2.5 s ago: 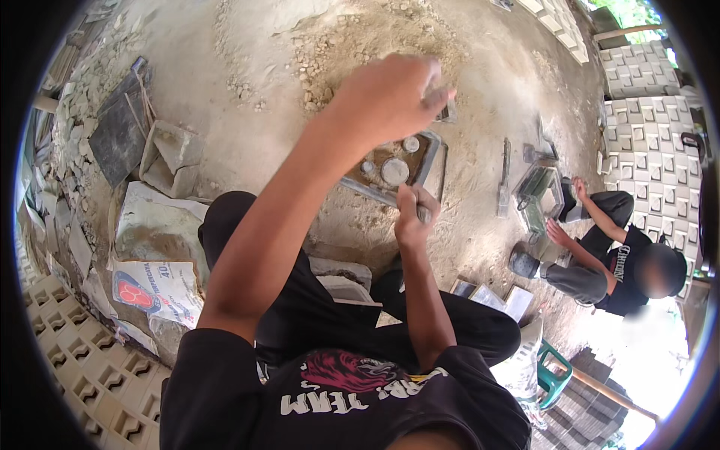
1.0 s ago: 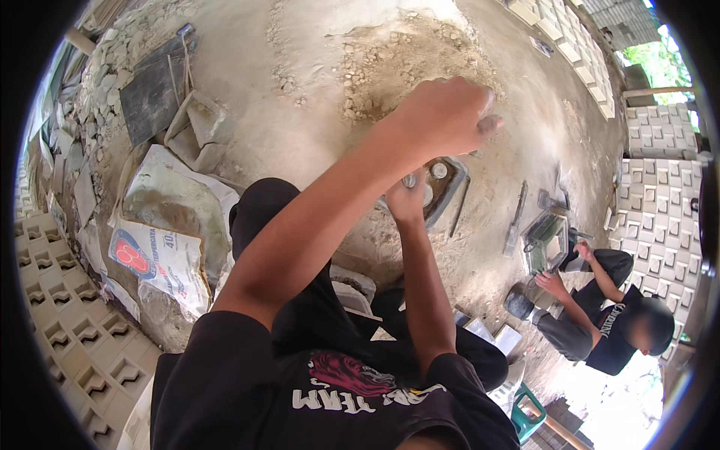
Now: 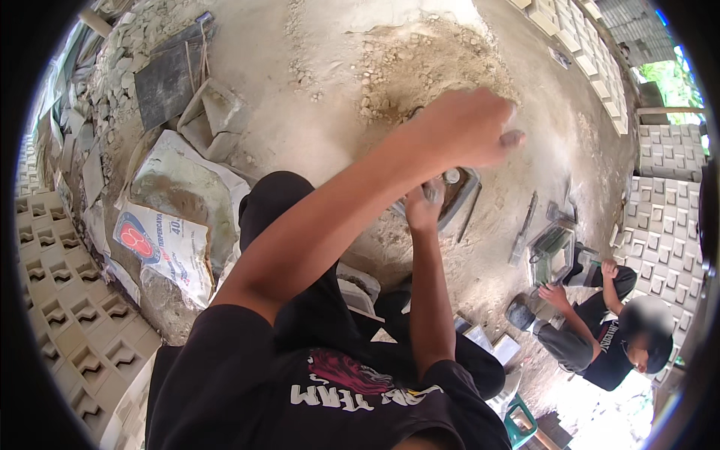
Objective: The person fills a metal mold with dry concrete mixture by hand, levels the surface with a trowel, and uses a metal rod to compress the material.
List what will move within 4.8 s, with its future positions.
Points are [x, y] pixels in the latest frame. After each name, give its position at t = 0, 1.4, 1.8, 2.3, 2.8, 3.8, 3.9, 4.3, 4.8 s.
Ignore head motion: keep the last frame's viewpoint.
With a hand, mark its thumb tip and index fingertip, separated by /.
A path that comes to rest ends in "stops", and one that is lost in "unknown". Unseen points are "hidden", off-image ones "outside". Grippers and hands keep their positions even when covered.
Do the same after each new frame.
metal tamping rod: [429, 191] [413, 196] [426, 200] [434, 216] [443, 229] [458, 245] [455, 246] [462, 240] [463, 236]
left hand: [511, 137]/[490, 126] [509, 142]/[491, 124] [509, 148]/[492, 132] [514, 157]/[498, 139] [510, 153]/[494, 136] [514, 152]/[501, 125] [515, 153]/[500, 128] [517, 150]/[501, 128] [519, 157]/[506, 134]
right hand: [408, 163]/[406, 184] [392, 174]/[396, 193] [405, 175]/[401, 184] [417, 187]/[415, 206] [426, 200]/[426, 221] [446, 222]/[444, 239] [445, 222]/[442, 237] [446, 227]/[445, 238] [452, 222]/[449, 237]

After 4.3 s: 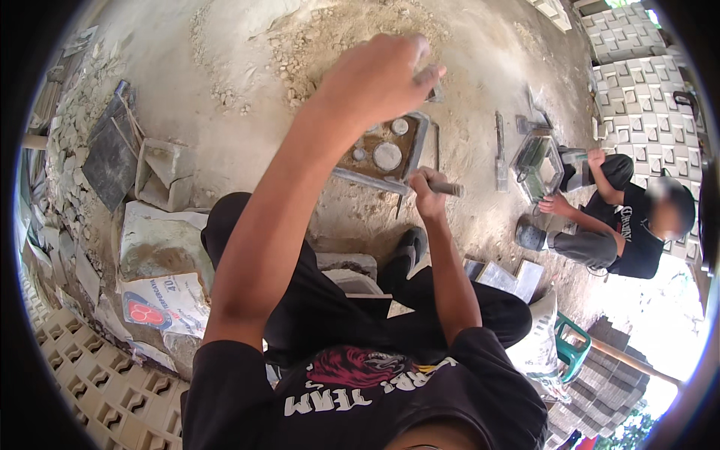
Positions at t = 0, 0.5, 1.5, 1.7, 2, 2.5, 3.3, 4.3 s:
metal tamping rod: [435, 187] [434, 182] [416, 162] [421, 165] [412, 166] [423, 177] [417, 163] [386, 146]
left hand: [440, 73]/[418, 58] [447, 79]/[427, 63] [425, 78]/[402, 65] [428, 80]/[406, 68] [427, 79]/[403, 70] [426, 80]/[403, 69] [430, 53]/[405, 45] [423, 39]/[403, 33]
right hand: [414, 180]/[417, 191] [418, 173]/[421, 188] [399, 149]/[404, 165] [397, 150]/[402, 166] [389, 152]/[396, 168] [397, 162]/[402, 177] [391, 149]/[397, 166] [356, 137]/[369, 153]

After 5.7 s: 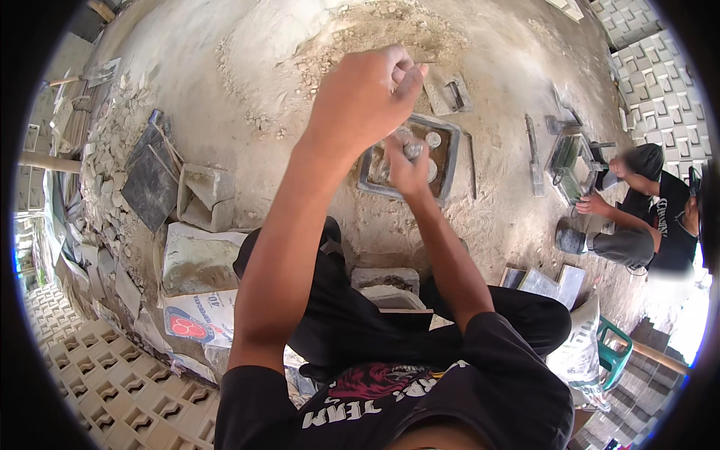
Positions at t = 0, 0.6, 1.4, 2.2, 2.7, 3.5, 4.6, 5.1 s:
metal tamping rod: [409, 148] [409, 155] [417, 163] [416, 165] [417, 159] [407, 158] [410, 163] [399, 149]
left hand: [425, 75]/[402, 67] [389, 49]/[366, 49] [415, 64]/[394, 72] [423, 73]/[402, 79] [421, 70]/[403, 73] [419, 71]/[397, 78] [422, 68]/[404, 70] [409, 70]/[389, 78]
right hand: [386, 133]/[392, 159] [390, 142]/[397, 160] [399, 147]/[407, 167] [400, 150]/[405, 171] [394, 144]/[399, 162] [383, 143]/[387, 154] [396, 140]/[397, 161] [377, 129]/[381, 149]

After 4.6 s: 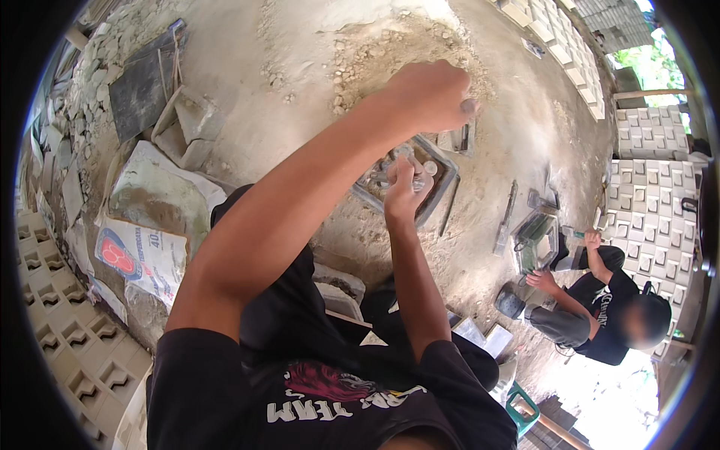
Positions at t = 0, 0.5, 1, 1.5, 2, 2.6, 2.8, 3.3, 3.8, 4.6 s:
metal tamping rod: [414, 182] [408, 165] [430, 136] [432, 127] [438, 118] [435, 120] [427, 117] [434, 116] [432, 121] [434, 130]
left hand: [471, 106]/[452, 99] [461, 101]/[437, 98] [418, 64]/[418, 62] [381, 96]/[395, 92] [395, 105]/[390, 92] [408, 116]/[385, 104] [406, 116]/[380, 107] [409, 115]/[381, 106] [410, 116]/[384, 105] [413, 114]/[386, 102]
right hand: [410, 156]/[402, 175] [396, 138]/[392, 158] [416, 110]/[408, 129] [418, 106]/[409, 121] [419, 106]/[415, 115] [426, 102]/[425, 104] [433, 96]/[428, 104] [444, 90]/[442, 101] [448, 96]/[442, 105] [452, 105]/[450, 112]

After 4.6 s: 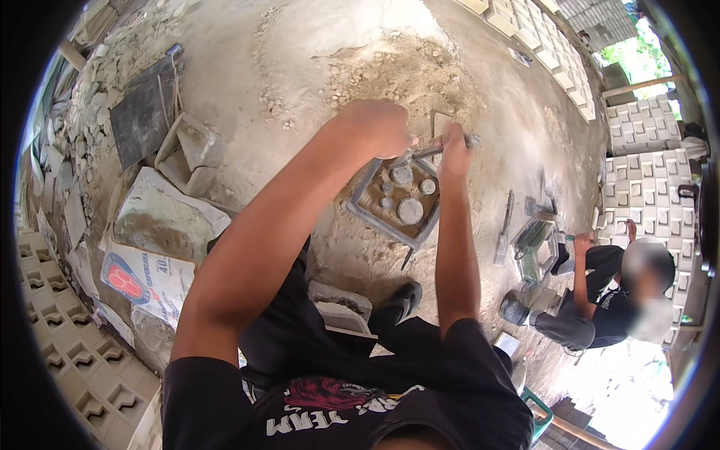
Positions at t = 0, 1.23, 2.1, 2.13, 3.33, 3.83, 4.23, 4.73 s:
metal tamping rod: [433, 151] [421, 160] [433, 147] [435, 146] [412, 177] [409, 183] [413, 178] [426, 164]
left hand: [413, 139]/[387, 128] [427, 146]/[404, 134] [423, 141]/[400, 131] stops
right hand: [448, 126]/[447, 133] [431, 137]/[428, 148] [452, 121]/[447, 130] [458, 120]/[451, 127] [430, 151]/[429, 164] [424, 161]/[423, 176] [431, 152]/[427, 166] [458, 135]/[443, 153]

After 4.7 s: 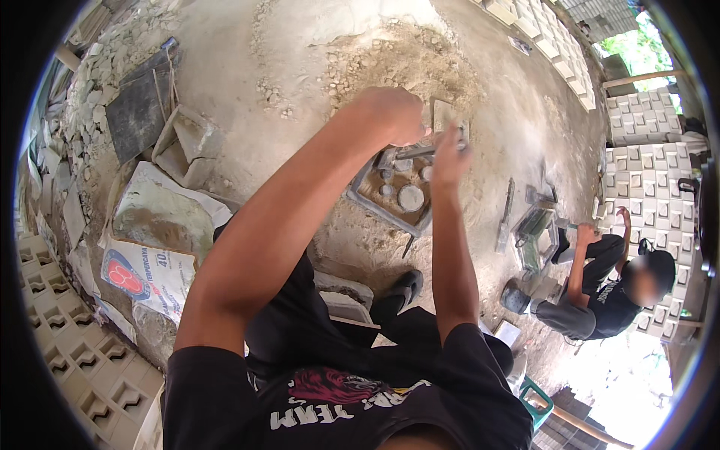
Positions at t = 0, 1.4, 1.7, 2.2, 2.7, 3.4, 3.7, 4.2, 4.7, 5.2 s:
metal tamping rod: [426, 151] [415, 190] [412, 196] [415, 179] [423, 159] [415, 183] [448, 209] [461, 205] [462, 217] [476, 222]
left hand: [426, 129]/[402, 115] [427, 130]/[401, 119] [430, 130]/[403, 118] [428, 132]/[401, 121] [420, 131]/[399, 112] [365, 82]/[374, 72] [379, 90]/[387, 81] [400, 95]/[391, 82] [441, 132]/[432, 116] [425, 155]/[418, 142]
right hand: [459, 122]/[444, 139] [433, 160]/[425, 188] [434, 170]/[425, 193] [441, 150]/[432, 178] [456, 124]/[440, 141] [424, 172]/[438, 191] [427, 212]/[446, 209] [443, 196]/[447, 212] [451, 199]/[438, 217] [471, 203]/[457, 207]

